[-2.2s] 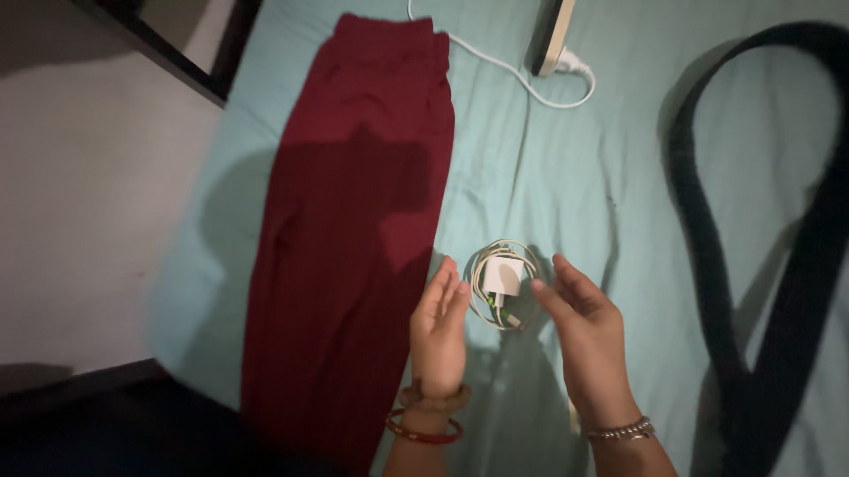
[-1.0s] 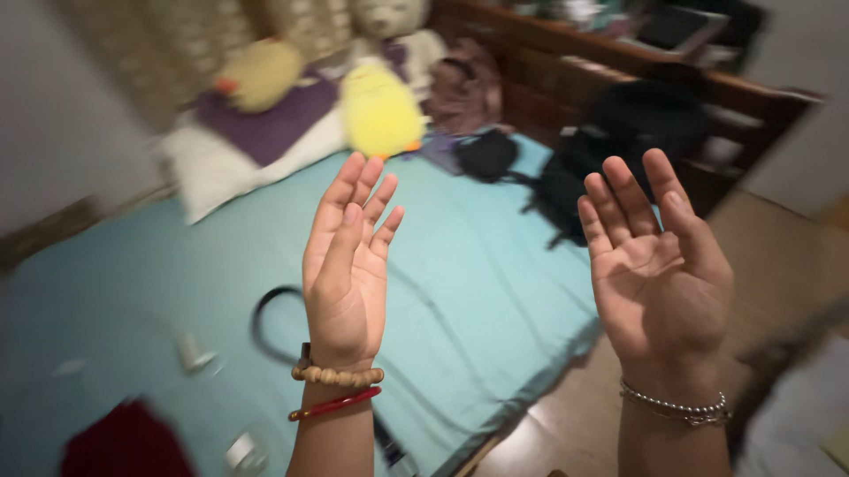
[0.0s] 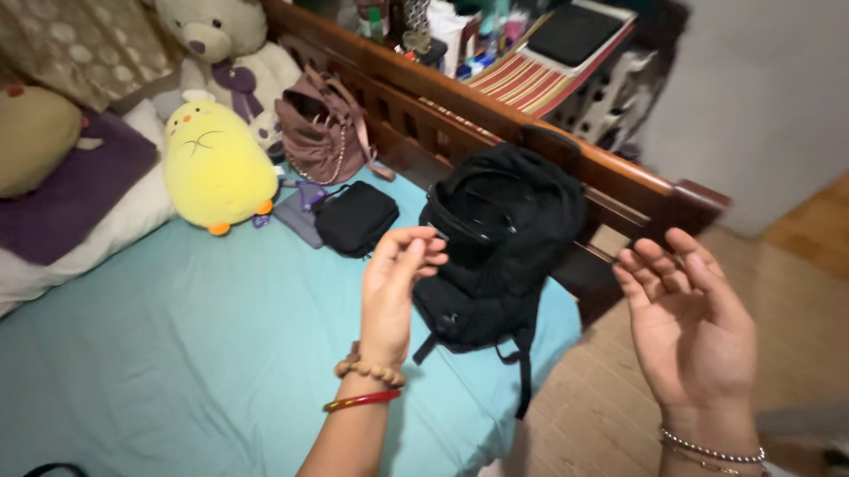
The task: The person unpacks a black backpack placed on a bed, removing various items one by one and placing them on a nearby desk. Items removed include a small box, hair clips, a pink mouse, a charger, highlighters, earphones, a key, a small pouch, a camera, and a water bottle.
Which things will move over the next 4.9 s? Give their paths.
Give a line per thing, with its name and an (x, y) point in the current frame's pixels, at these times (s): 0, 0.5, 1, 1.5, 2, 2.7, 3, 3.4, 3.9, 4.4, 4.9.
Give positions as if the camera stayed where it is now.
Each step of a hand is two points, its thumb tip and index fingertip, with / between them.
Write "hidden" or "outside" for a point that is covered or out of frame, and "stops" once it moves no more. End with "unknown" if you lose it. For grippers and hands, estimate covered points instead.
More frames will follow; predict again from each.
thick blue highlighter: hidden (465, 241) (465, 241) (465, 241) (465, 241) (465, 241) (471, 232) (460, 253) (457, 259) (481, 232) (509, 167)
light blue and white pen: hidden hidden hidden hidden hidden (460, 230) (468, 227) (443, 234) (437, 241) (479, 215) (518, 164)
left hand: (415, 246)/(431, 237) (460, 179)/(467, 178) (478, 217)/(465, 214) (469, 255)/(470, 241) (464, 255)/(469, 241) (473, 253)/(471, 237) (474, 250)/(472, 239) (474, 249)/(471, 236) (474, 249)/(469, 240) (478, 247)/(473, 241) (484, 201)/(474, 187)
right hand: (698, 259)/(674, 237) (573, 142)/(553, 141) (500, 177)/(485, 182) (462, 261)/(460, 263) (459, 275)/(461, 263) (465, 240)/(482, 247) (489, 239)/(486, 243) (452, 260)/(453, 264) (453, 269)/(450, 273) (470, 240)/(462, 235) (493, 186)/(480, 176)

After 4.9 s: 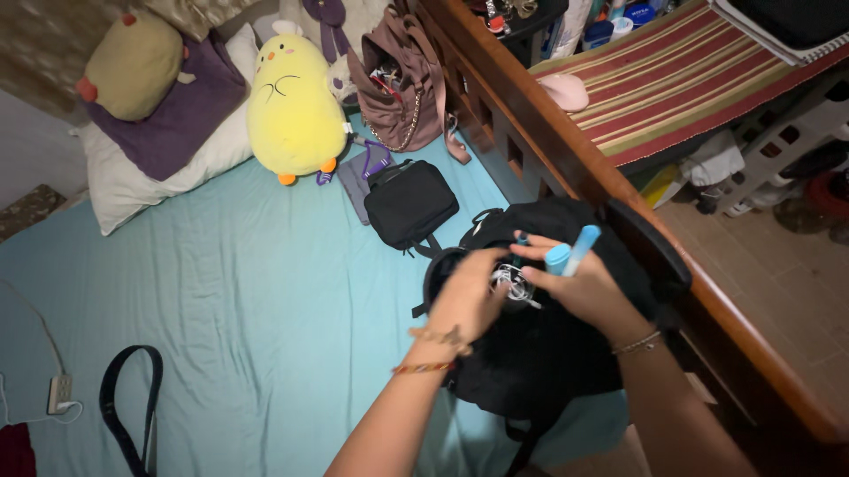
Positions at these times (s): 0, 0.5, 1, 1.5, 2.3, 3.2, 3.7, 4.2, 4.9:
teal and black pen: (521, 238) (546, 262) (626, 227) (525, 257) outside outside outside (699, 69) (712, 63)
thick blue highlighter: (557, 258) (575, 273) (685, 262) (619, 404) outside outside outside (742, 75) (742, 59)
light blue and white pen: (580, 250) (606, 264) (718, 276) (752, 367) outside outside outside (728, 60) (753, 62)
left hand: (507, 288)/(501, 261) (519, 290)/(518, 268) (491, 314)/(503, 301) (528, 314)/(561, 286) outside outside outside (721, 75)/(699, 79) (734, 76)/(710, 74)
right hand: (525, 273)/(516, 249) (551, 267)/(549, 248) (638, 219)/(640, 223) (591, 315)/(610, 263) outside outside outside (740, 60)/(743, 64) (743, 59)/(758, 54)

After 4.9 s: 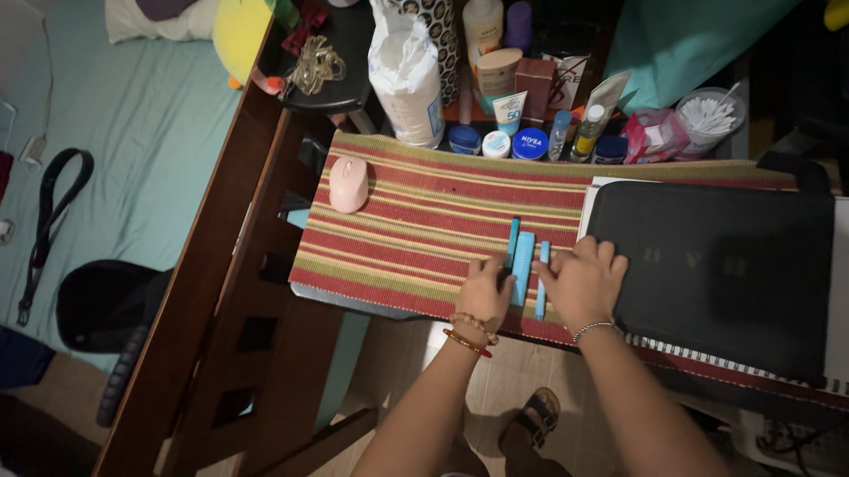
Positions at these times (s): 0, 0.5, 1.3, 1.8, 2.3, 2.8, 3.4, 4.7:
thick blue highlighter: (523, 268) (481, 299) hidden hidden hidden hidden hidden hidden
white wired earphones: (151, 321) (151, 321) (151, 321) (151, 321) (151, 321) (185, 274) outside outside
left hand: (513, 276)/(504, 256) (364, 261)/(379, 226) outside outside outside outside outside outside
right hand: (535, 268)/(558, 275) (505, 233)/(486, 214) outside (1, 222)/(5, 232) (110, 267)/(128, 272) (186, 276)/(196, 260) (15, 210)/(18, 214) outside

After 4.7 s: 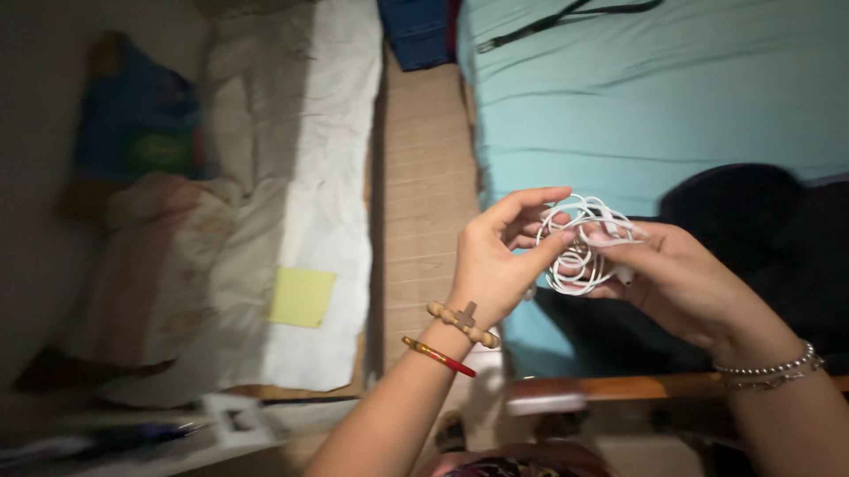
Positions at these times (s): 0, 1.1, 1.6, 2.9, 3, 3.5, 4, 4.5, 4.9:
white wired earphones: (584, 245) (541, 150) (500, 62) (527, 7) (524, 22) (523, 35) (514, 43) stops
left hand: (573, 235)/(569, 190) (530, 168)/(554, 159) (487, 64)/(502, 76) (518, 6)/(523, 14) (517, 20)/(522, 25) (513, 34)/(515, 33) outside outside outside/(528, 16)
right hand: (601, 239)/(573, 237) (544, 173)/(550, 152) (514, 64)/(529, 56) (534, 9)/(536, 11) (531, 23)/(532, 26) (532, 33)/(541, 41) outside outside (426, 51)/(460, 65)

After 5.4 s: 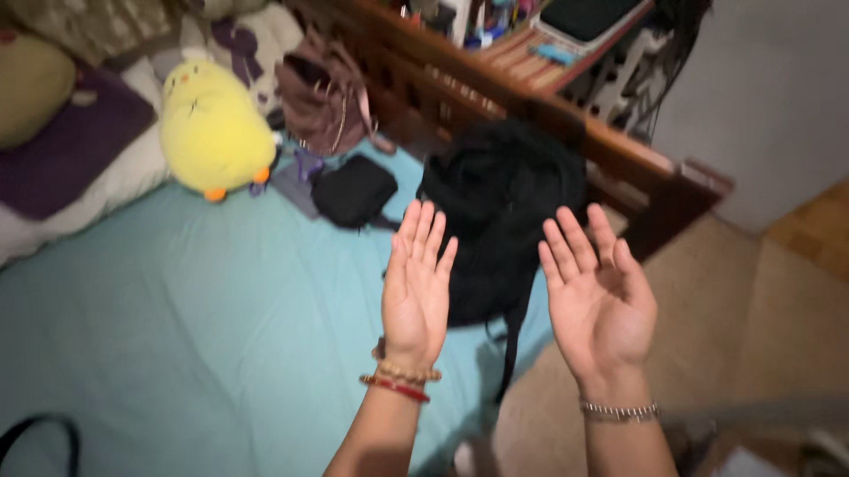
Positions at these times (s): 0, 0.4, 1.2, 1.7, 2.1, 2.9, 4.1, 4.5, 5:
small silver key: hidden hidden hidden hidden hidden (494, 117) (571, 141) (712, 62) outside
left hand: (394, 239)/(418, 203) (419, 155)/(432, 135) (469, 222)/(472, 213) (467, 222)/(473, 213) (474, 215)/(474, 214) (486, 119)/(478, 111) (532, 142)/(550, 140) (686, 66)/(696, 67) outside
right hand: (627, 239)/(593, 205) (577, 140)/(554, 126) (471, 202)/(457, 202) (455, 239)/(453, 238) (455, 248)/(457, 249) (504, 121)/(496, 113) (594, 144)/(579, 133) (724, 62)/(704, 57) outside

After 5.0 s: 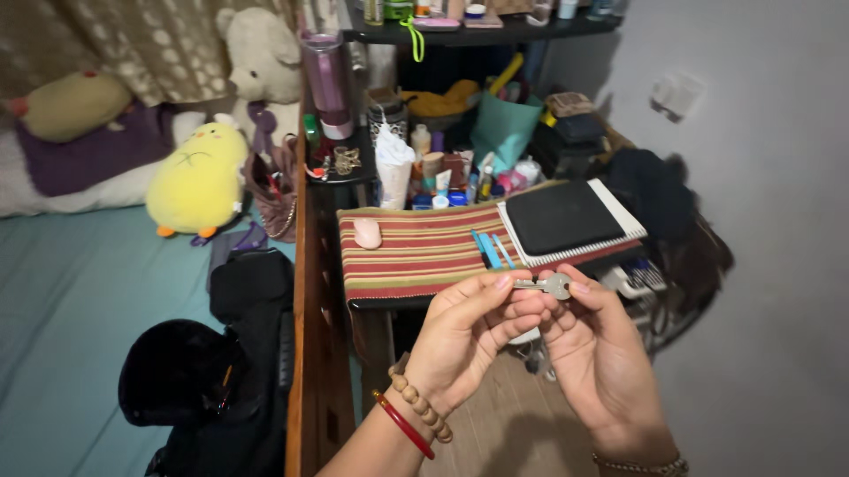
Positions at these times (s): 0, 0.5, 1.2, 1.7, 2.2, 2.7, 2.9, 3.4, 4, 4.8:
small silver key: (549, 285) (489, 191) (371, 234) (362, 279) (361, 280) (363, 280) (363, 280) (363, 280) hidden hidden
left hand: (497, 279)/(526, 277) (456, 191)/(472, 190) (365, 219)/(365, 223) (359, 281)/(357, 274) (359, 282)/(360, 277) (370, 272)/(343, 256) (375, 281)/(345, 266) (357, 289)/(313, 278) outside outside
right hand: (583, 286)/(565, 271) (509, 197)/(499, 188) (380, 243)/(375, 240) (367, 292)/(365, 291) (369, 293)/(364, 290) (373, 282)/(364, 253) (376, 295)/(366, 265) (389, 265)/(392, 232) (281, 320)/(274, 291) (226, 317)/(230, 303)

